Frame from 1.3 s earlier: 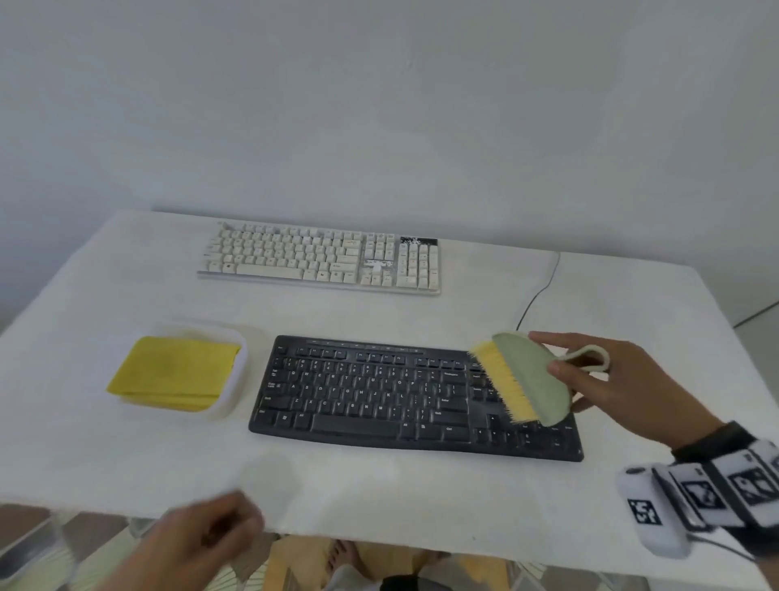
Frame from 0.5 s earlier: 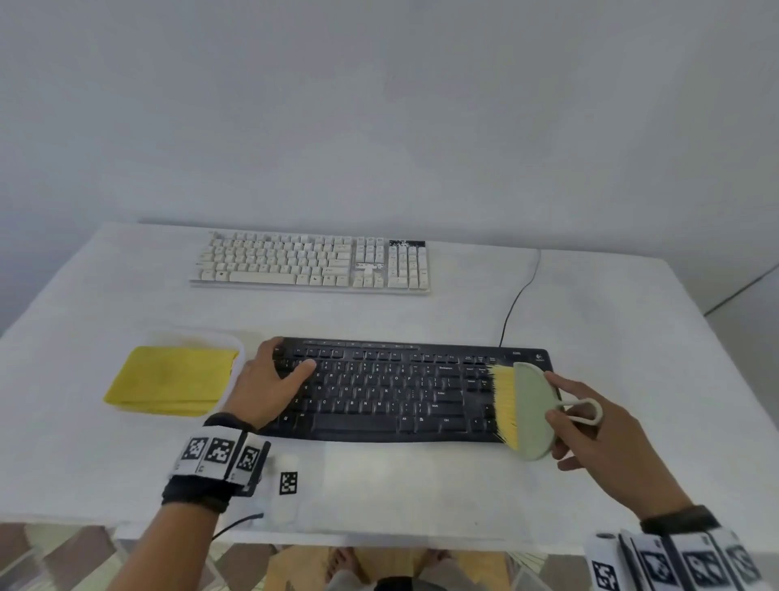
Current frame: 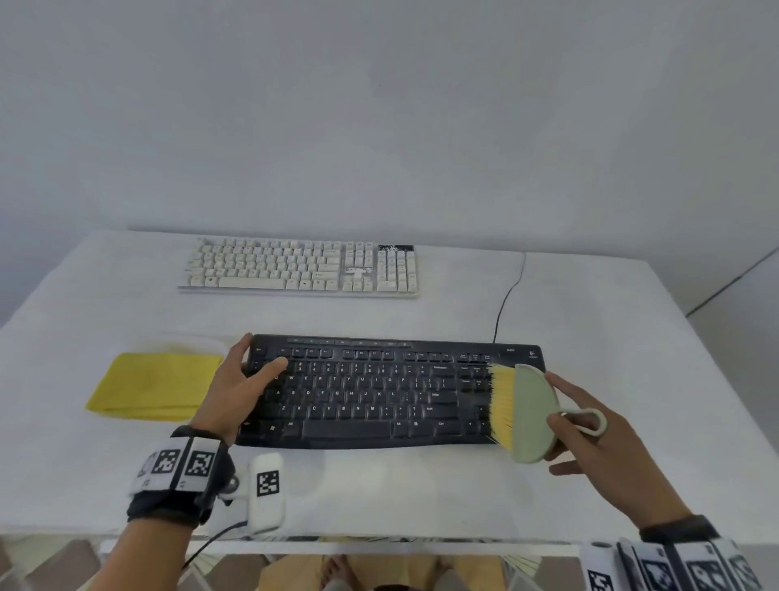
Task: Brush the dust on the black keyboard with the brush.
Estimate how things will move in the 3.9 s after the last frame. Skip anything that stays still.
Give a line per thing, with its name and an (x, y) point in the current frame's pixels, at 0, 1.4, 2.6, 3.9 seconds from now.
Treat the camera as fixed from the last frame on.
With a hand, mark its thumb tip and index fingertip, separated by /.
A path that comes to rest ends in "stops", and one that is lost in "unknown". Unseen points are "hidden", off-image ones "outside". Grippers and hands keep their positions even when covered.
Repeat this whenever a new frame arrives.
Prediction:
green hand brush with yellow bristles: (529, 413) (567, 346) (557, 453) (526, 382)
black keyboard: (393, 392) (421, 387) stops
left hand: (285, 355)/(257, 329) (298, 370)/(276, 328) stops
right hand: (550, 417)/(542, 374) (578, 363)/(584, 315) (572, 445)/(546, 401) (542, 401)/(536, 351)

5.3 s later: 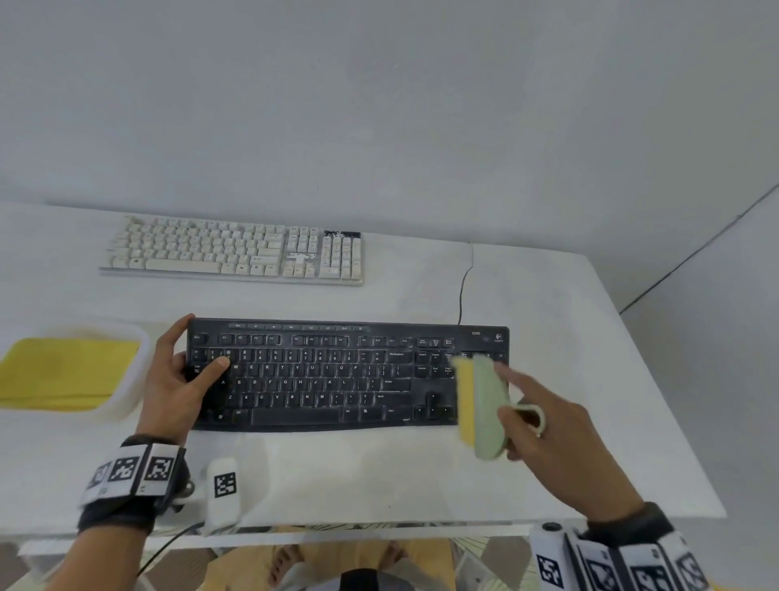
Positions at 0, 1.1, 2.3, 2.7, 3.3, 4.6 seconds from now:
green hand brush with yellow bristles: (486, 407) (487, 358) (521, 412) (529, 439) (536, 372) (539, 373)
right hand: (501, 407)/(488, 364) (501, 389)/(506, 339) (539, 417)/(527, 374) (542, 433)/(528, 393) (555, 393)/(554, 348) (554, 399)/(552, 353)

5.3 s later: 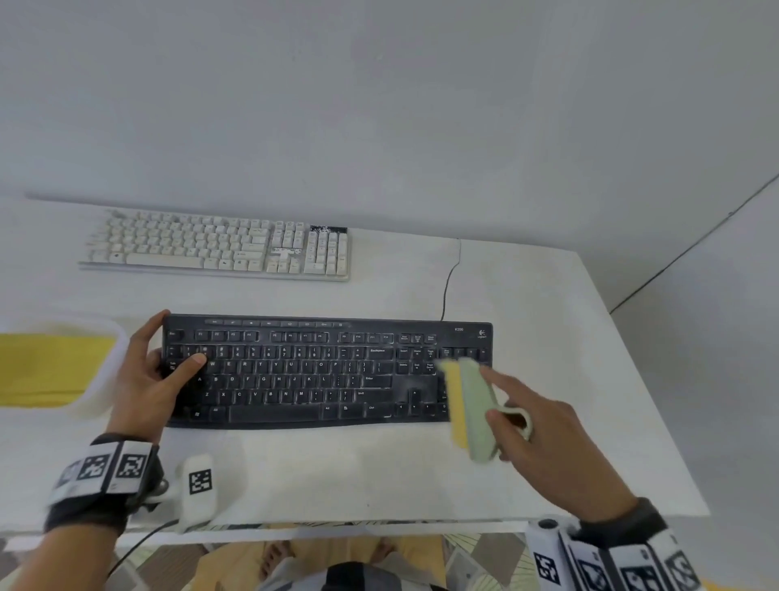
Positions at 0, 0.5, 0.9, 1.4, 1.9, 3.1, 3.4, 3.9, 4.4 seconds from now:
green hand brush with yellow bristles: (475, 409) (439, 359) (415, 370) (387, 356) (359, 393) (315, 374) (300, 357) (270, 362) (235, 401)
black keyboard: (329, 372) (330, 370) (331, 369) (331, 369) (330, 370) (325, 368) (325, 367) (318, 368) (308, 365)
left hand: (198, 355)/(171, 313) (199, 355)/(168, 312) (201, 355)/(169, 311) (200, 356)/(167, 313) (201, 354)/(166, 311) (191, 353)/(169, 311) (194, 355)/(173, 312) (190, 353)/(172, 309) (165, 337)/(171, 306)
right hand: (489, 411)/(475, 366) (455, 374)/(452, 324) (432, 383)/(425, 334) (397, 382)/(396, 331) (363, 419)/(358, 365) (319, 399)/(317, 346) (310, 381)/(309, 327) (274, 387)/(281, 334) (243, 417)/(233, 367)

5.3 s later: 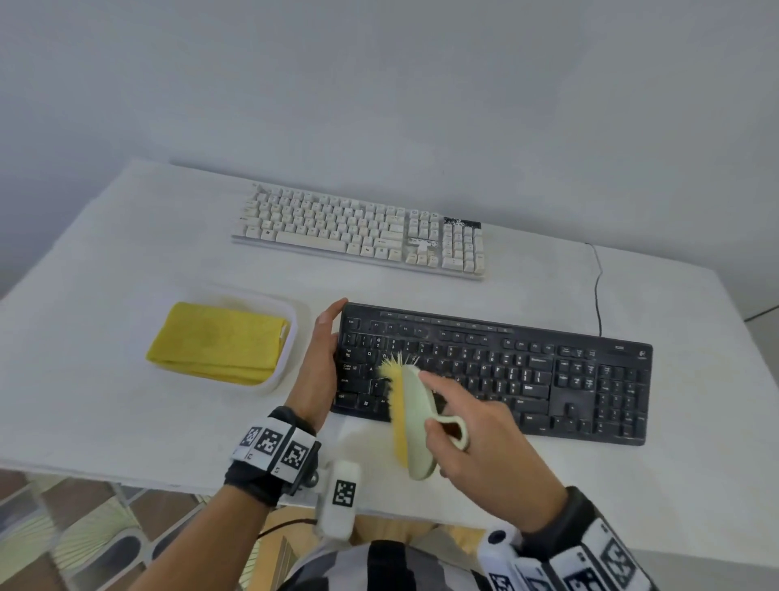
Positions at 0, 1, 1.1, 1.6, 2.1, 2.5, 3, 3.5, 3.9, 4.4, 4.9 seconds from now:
green hand brush with yellow bristles: (415, 419) (378, 331) (366, 375) (359, 382) (364, 362) (377, 373) (386, 423) (434, 355) (465, 346) (454, 399) (457, 443)
left hand: (335, 312)/(370, 310) (318, 312)/(353, 301) (319, 312)/(354, 300) (313, 310)/(353, 302) (305, 308)/(348, 302) (309, 309)/(349, 301) (325, 306)/(355, 301) (358, 335)/(352, 302) (364, 349)/(350, 301) (373, 351)/(352, 299) (370, 353)/(345, 299)
right hand: (420, 419)/(407, 369) (383, 360)/(387, 304) (373, 389)/(366, 337) (368, 386)/(362, 333) (370, 384)/(368, 329) (385, 394)/(382, 340) (395, 423)/(380, 369) (448, 383)/(446, 327) (476, 380)/(480, 324) (467, 416)/(460, 363) (468, 440)/(452, 389)

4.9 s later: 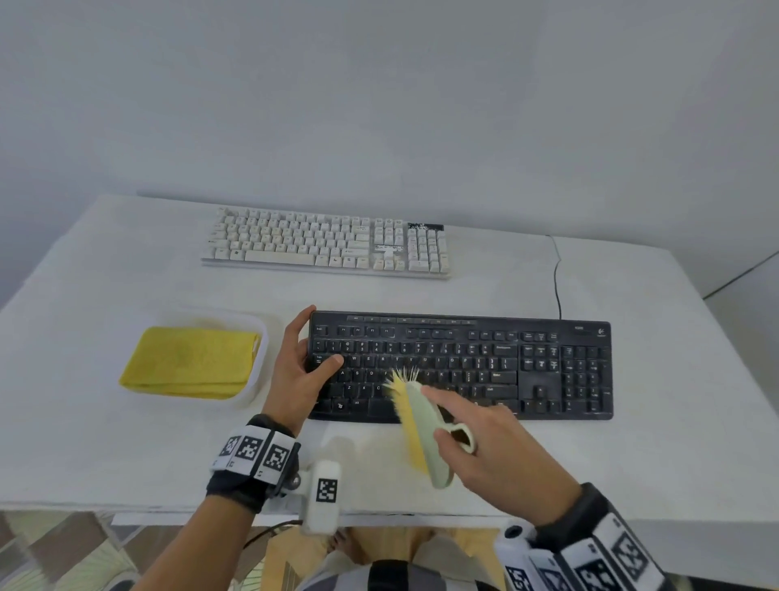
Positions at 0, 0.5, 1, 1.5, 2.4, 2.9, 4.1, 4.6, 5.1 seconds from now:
green hand brush with yellow bristles: (424, 430) (469, 369) (489, 404) (537, 425) (573, 355) (585, 374) (563, 409) (570, 375) (577, 347)
black keyboard: (460, 367) (460, 367) (459, 367) (459, 368) (461, 361) (455, 361) (448, 352) stops
left hand: (340, 356)/(313, 307) (346, 356)/(312, 307) (338, 357)/(313, 307) (340, 355)/(319, 308) (340, 346)/(320, 298) (338, 349)/(315, 302) (335, 343)/(311, 299) (336, 340)/(316, 297) (338, 337)/(316, 293)
right hand: (434, 426)/(415, 380) (485, 396)/(480, 341) (498, 419)/(487, 368) (551, 413)/(532, 368) (590, 374)/(592, 328) (599, 389)/(600, 338) (573, 405)/(565, 363) (588, 388)/(580, 343) (597, 371)/(601, 324)

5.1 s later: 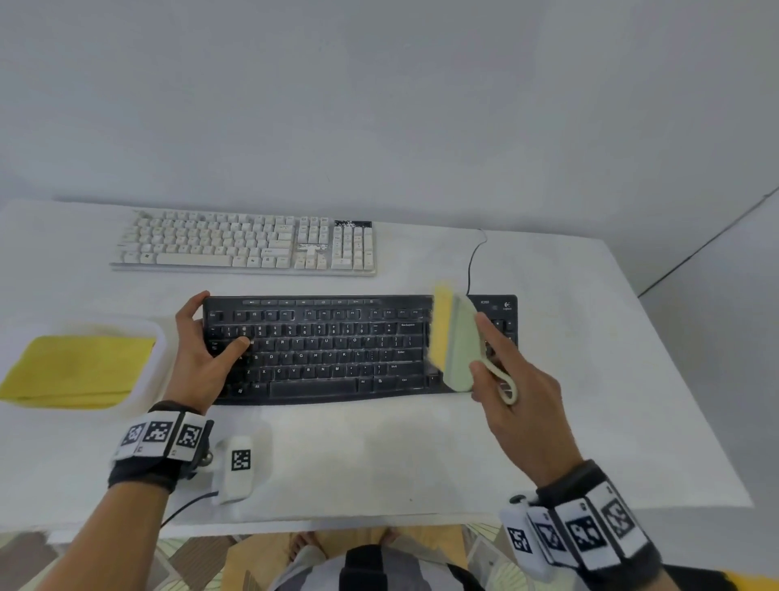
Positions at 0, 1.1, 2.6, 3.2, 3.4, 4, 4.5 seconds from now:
green hand brush with yellow bristles: (459, 341) (445, 399) (442, 369) (469, 346) (479, 374) (505, 340) (519, 331)
right hand: (478, 365)/(481, 317) (458, 404)/(444, 358) (454, 385)/(452, 339) (488, 359)/(484, 312) (495, 377)/(481, 339) (526, 351)/(521, 307) (534, 350)/(532, 306)

